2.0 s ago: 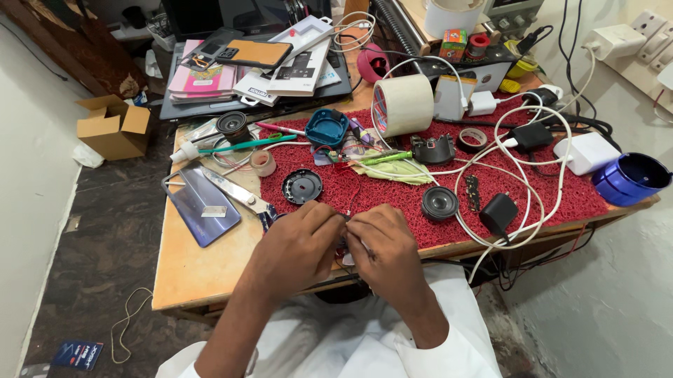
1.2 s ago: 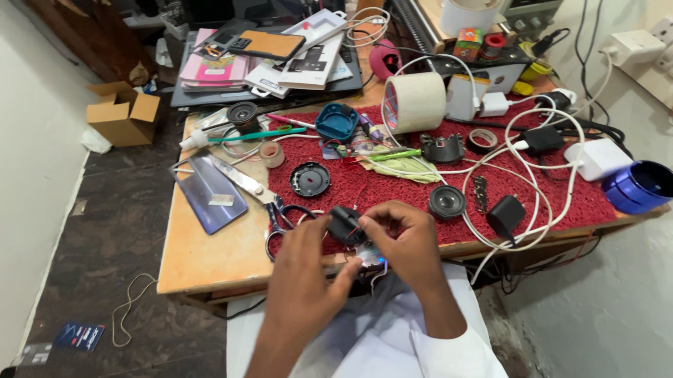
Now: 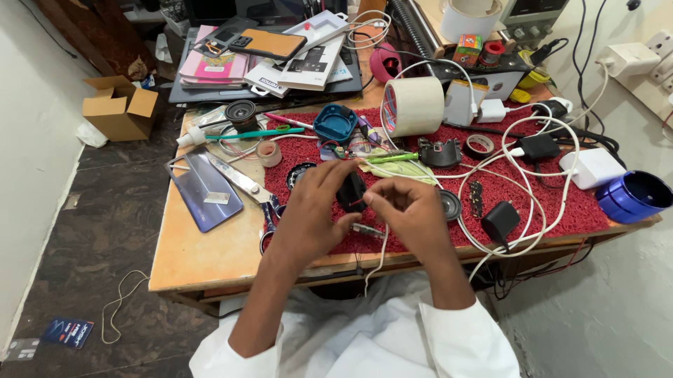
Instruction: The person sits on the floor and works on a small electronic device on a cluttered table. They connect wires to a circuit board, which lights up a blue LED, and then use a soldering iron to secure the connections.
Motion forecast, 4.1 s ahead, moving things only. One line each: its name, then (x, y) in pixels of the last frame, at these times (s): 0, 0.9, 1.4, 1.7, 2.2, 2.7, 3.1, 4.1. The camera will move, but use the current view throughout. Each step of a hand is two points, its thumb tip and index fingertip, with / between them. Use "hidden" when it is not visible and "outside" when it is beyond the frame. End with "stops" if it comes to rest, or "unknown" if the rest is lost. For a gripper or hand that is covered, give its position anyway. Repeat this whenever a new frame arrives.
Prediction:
thin white cable with stripped ends: (381, 258) (381, 258) (381, 258) (381, 258) (361, 253) (354, 249) (345, 249) (361, 271)
left hand: (359, 222)/(353, 161) (335, 198)/(323, 162) (318, 223)/(308, 198) (337, 349)/(339, 329) (343, 331)/(345, 320) (355, 330)/(347, 293) (359, 344)/(359, 338) outside
right hand: (368, 197)/(368, 195) (362, 190)/(363, 191) (376, 213)/(380, 206) (397, 322)/(400, 321) (376, 305)/(369, 303) (368, 309)/(364, 303) (394, 323)/(386, 317) (439, 313)/(436, 310)

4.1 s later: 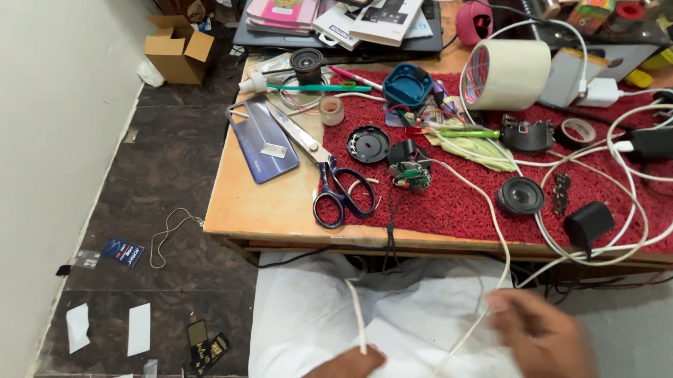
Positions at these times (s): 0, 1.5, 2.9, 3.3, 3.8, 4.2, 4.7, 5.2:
thin white cable with stripped ends: (503, 275) (497, 239) (525, 298) (512, 290) (503, 234) (507, 225) (487, 252) (484, 256)
small round speaker driver with silver magnet: (520, 196) (520, 196) (486, 190) (482, 185) (478, 177) stops
left hand: outside/(344, 373) (412, 260)/(410, 266) (477, 211)/(477, 175) (486, 207)/(478, 166) (482, 226)/(481, 209) (495, 237)/(491, 225) (464, 202)/(461, 198) (464, 199)/(456, 194)
right hand: (486, 305)/(480, 301) (442, 263)/(434, 253) (560, 261)/(556, 254) (548, 253)/(541, 248) (530, 237)/(525, 226) (526, 233)/(524, 227) (489, 231)/(491, 223) (491, 213)/(491, 205)

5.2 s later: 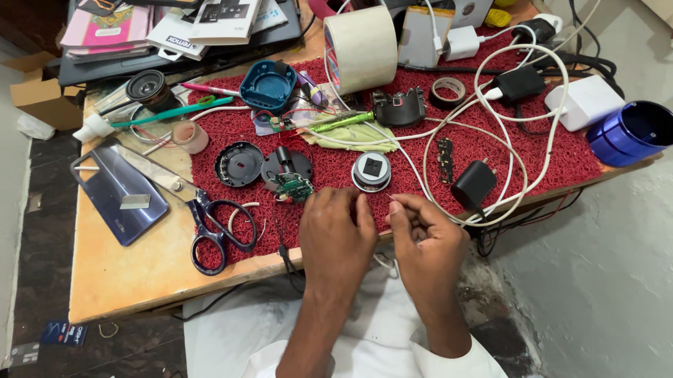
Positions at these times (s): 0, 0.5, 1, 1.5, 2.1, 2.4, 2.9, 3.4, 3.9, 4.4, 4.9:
thin white cable with stripped ends: (387, 264) (383, 249) (376, 245) stops
left hand: (363, 200)/(355, 195) (372, 215)/(352, 215) (372, 216)/(362, 205) (360, 194)/(356, 180) (360, 199)/(362, 192) (360, 194)/(357, 188) (360, 193)/(353, 185) (362, 192)/(355, 182) (360, 192)/(354, 178) stops
right hand: (395, 206)/(395, 196) (399, 205)/(398, 196) (403, 202)/(401, 196) (392, 200)/(395, 192) (391, 203)/(393, 193) (389, 202)/(391, 193) (386, 199)/(389, 188) (386, 196)/(390, 188) (383, 194)/(386, 185) stops

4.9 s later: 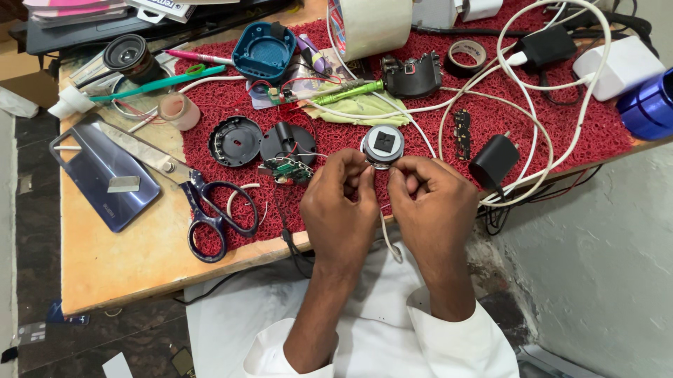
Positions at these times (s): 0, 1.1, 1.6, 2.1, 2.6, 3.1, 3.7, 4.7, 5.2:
thin white cable with stripped ends: (386, 235) (385, 242) (387, 243) (385, 243) (384, 244) (384, 245) (383, 247) stops

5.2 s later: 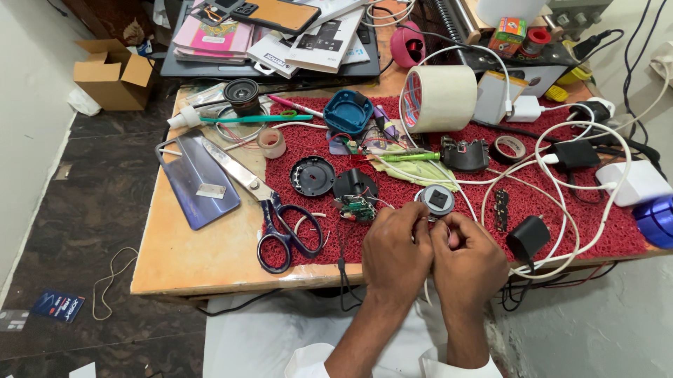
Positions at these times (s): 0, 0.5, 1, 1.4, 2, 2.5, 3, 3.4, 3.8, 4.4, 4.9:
thin white cable with stripped ends: (427, 290) (427, 290) (427, 291) (428, 289) (432, 292) (439, 294) (444, 294) (444, 295) (443, 295) (444, 290) (441, 286)
left hand: (423, 219)/(422, 213) (424, 218)/(422, 212) (426, 220)/(422, 212) (426, 221)/(423, 213) (438, 226)/(432, 217) (454, 240)/(452, 230) (454, 243)/(457, 231) (452, 241)/(454, 229) (451, 240)/(450, 231) (445, 238)/(441, 232) (439, 239)/(441, 227)
right hand: (440, 223)/(446, 223) (440, 224)/(447, 222) (441, 226)/(450, 220) (441, 246)/(446, 236) (455, 247)/(455, 235) (457, 247)/(455, 234) (458, 241)/(461, 231) (460, 240)/(460, 234) (457, 246)/(458, 236) (451, 250)/(449, 237) (450, 246)/(451, 231)

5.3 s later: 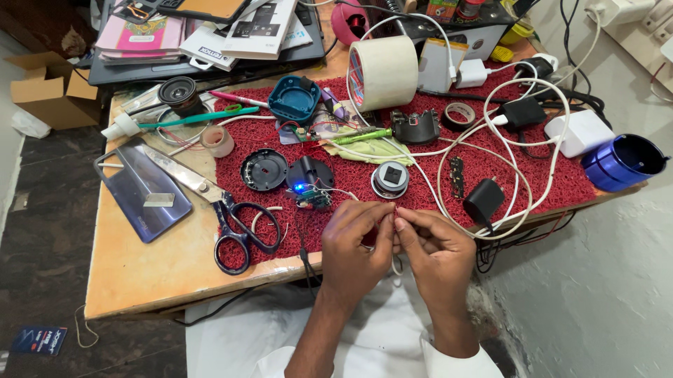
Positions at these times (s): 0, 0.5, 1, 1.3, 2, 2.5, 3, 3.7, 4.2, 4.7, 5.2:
left hand: (390, 218)/(390, 204) (385, 216)/(384, 203) (390, 229)/(378, 212) (390, 229)/(377, 213) (388, 228)/(374, 212) (386, 228)/(373, 213) (388, 231)/(380, 212) (401, 298)/(392, 292) (384, 321)/(383, 302) (388, 321)/(384, 320) (379, 339)/(390, 316)
right hand: (400, 224)/(401, 209) (405, 217)/(406, 204) (408, 199)/(407, 196) (405, 199)/(405, 197) (404, 198)/(402, 199) (405, 199)/(402, 200) (412, 225)/(408, 216) (413, 298)/(413, 288) (412, 308)/(416, 300) (400, 325)/(405, 314) (403, 320)/(407, 314)

